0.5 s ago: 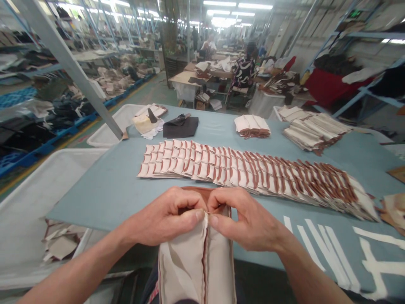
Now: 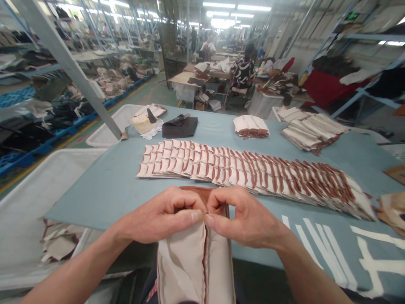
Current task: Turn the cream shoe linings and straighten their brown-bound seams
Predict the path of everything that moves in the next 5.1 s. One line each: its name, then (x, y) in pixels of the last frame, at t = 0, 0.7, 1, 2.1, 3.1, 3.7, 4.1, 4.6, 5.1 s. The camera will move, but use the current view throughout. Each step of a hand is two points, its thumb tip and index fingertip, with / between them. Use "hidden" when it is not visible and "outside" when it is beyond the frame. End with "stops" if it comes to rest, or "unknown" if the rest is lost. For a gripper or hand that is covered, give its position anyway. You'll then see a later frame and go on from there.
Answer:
cream shoe lining with brown seams: (196, 256) (193, 264) (190, 265) (196, 251) (201, 241) (197, 235) (196, 238) (195, 240) (197, 243)
left hand: (204, 216)/(196, 228) (201, 226)/(193, 230) (204, 227)/(195, 230) (193, 214)/(195, 222) (205, 204)/(202, 214) (206, 202)/(200, 213) (202, 209)/(193, 215) (190, 205)/(185, 210) (196, 209)/(188, 220)
right hand: (208, 217)/(220, 222) (209, 217)/(215, 222) (210, 220)/(213, 226) (209, 214)/(212, 219) (216, 202)/(215, 205) (218, 200)/(220, 213) (216, 200)/(213, 205) (205, 199)/(204, 203) (203, 212)/(205, 213)

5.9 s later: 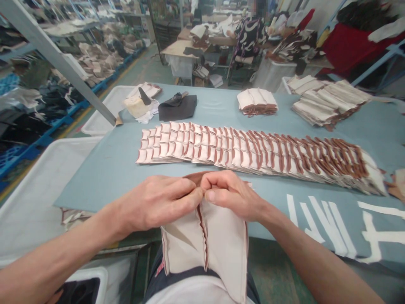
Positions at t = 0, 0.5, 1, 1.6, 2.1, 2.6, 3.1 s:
cream shoe lining with brown seams: (204, 232) (205, 231) (205, 226) (200, 214) (193, 206) (204, 210) (190, 219)
left hand: (189, 198)/(198, 202) (195, 196)/(192, 205) (201, 193)/(196, 200) (201, 188)/(179, 195) (178, 176)/(172, 188) (189, 177)/(191, 187) (190, 188)/(184, 198)
right hand: (208, 200)/(214, 201) (213, 201)/(212, 206) (215, 194)/(214, 200) (224, 168)/(228, 184) (215, 176)/(224, 185) (201, 183)/(210, 184) (200, 187)/(204, 190)

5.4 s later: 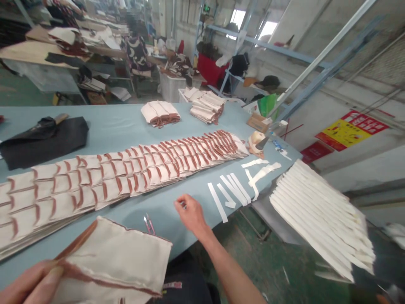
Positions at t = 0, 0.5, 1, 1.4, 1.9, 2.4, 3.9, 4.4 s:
cream shoe lining with brown seams: hidden hidden (98, 261) (74, 282) outside outside outside outside
white fabric strip: (218, 203) (213, 191) (185, 195) (117, 235) outside (26, 290) outside (34, 302)
right hand: (176, 204)/(178, 202) (211, 190)/(214, 187) (188, 186)/(189, 194) (119, 215)/(123, 226) (45, 264)/(58, 292) (63, 281)/(47, 290) (35, 299)/(66, 302) (46, 283)/(69, 287)

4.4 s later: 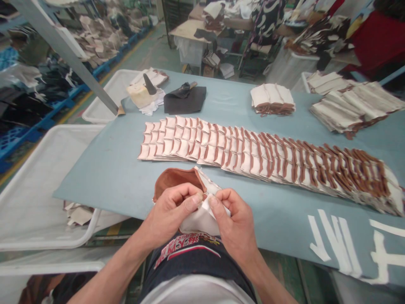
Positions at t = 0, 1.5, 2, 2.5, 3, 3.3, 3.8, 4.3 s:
white fabric strip: (209, 206) (207, 203) (205, 201) stops
left hand: (204, 196)/(196, 210) (198, 192)/(193, 204) (197, 191)/(191, 203) (200, 199)/(195, 200) (198, 190)/(192, 201) (198, 189)/(191, 199) (198, 188)/(192, 198) (199, 194)/(195, 195)
right hand: (210, 197)/(215, 209) (207, 192)/(211, 202) (205, 193)/(208, 204) (204, 194)/(206, 202) (204, 193)/(205, 200) stops

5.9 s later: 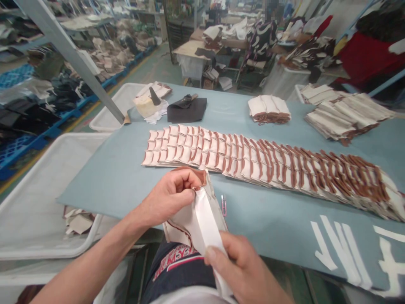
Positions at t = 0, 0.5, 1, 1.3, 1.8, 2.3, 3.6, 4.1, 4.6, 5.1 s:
cream shoe lining with brown seams: (193, 220) (194, 227) (208, 251) (208, 247) (215, 270) (228, 281) (230, 263) (235, 254) (232, 259) (221, 268)
white fabric strip: (210, 232) (206, 240) (205, 263) (205, 263) (207, 270) (211, 279) (227, 269) (228, 274) (231, 274) (233, 285)
left hand: (197, 197)/(194, 195) (200, 208)/(199, 212) (197, 216)/(197, 224) (193, 215)/(199, 221) (193, 214)/(206, 226) (200, 226)/(213, 238) (223, 224)/(213, 227) (236, 234)/(211, 247) (229, 239)/(208, 249) (232, 246)/(196, 248)
right hand: (206, 250)/(209, 269) (243, 222)/(238, 205) (205, 214)/(219, 221) (206, 213)/(216, 222) (206, 226)/(224, 225) (213, 233)/(224, 235) (235, 226)/(227, 235) (239, 235)/(238, 246) (230, 237)/(237, 243) (227, 236)/(239, 247)

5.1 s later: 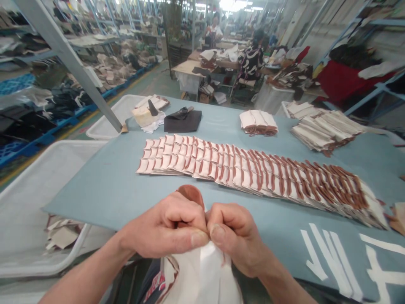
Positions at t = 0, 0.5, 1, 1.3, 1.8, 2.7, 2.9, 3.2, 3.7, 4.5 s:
cream shoe lining with brown seams: (201, 258) (197, 253) (202, 259) (213, 263) (207, 265) (209, 266) (213, 272) (209, 275) (204, 276) (197, 277)
white fabric strip: (210, 272) (204, 264) (205, 276) (192, 279) (177, 271) hidden hidden hidden hidden hidden
left hand: (210, 237)/(181, 242) (205, 229)/(176, 220) (214, 238)/(185, 233) (198, 230)/(173, 232) (180, 228)/(162, 230) (212, 247)/(206, 261) (217, 254)/(206, 269) (219, 248)/(204, 262) (210, 255)/(197, 259) (205, 243)/(191, 260)
right hand: (207, 228)/(220, 243) (213, 219)/(214, 234) (210, 218)/(220, 232) (234, 198)/(221, 220) (231, 238)/(235, 237) (217, 256)/(224, 242) (216, 262)/(228, 250) (216, 266)/(227, 250) (207, 246)/(219, 252) (209, 237)/(210, 246)

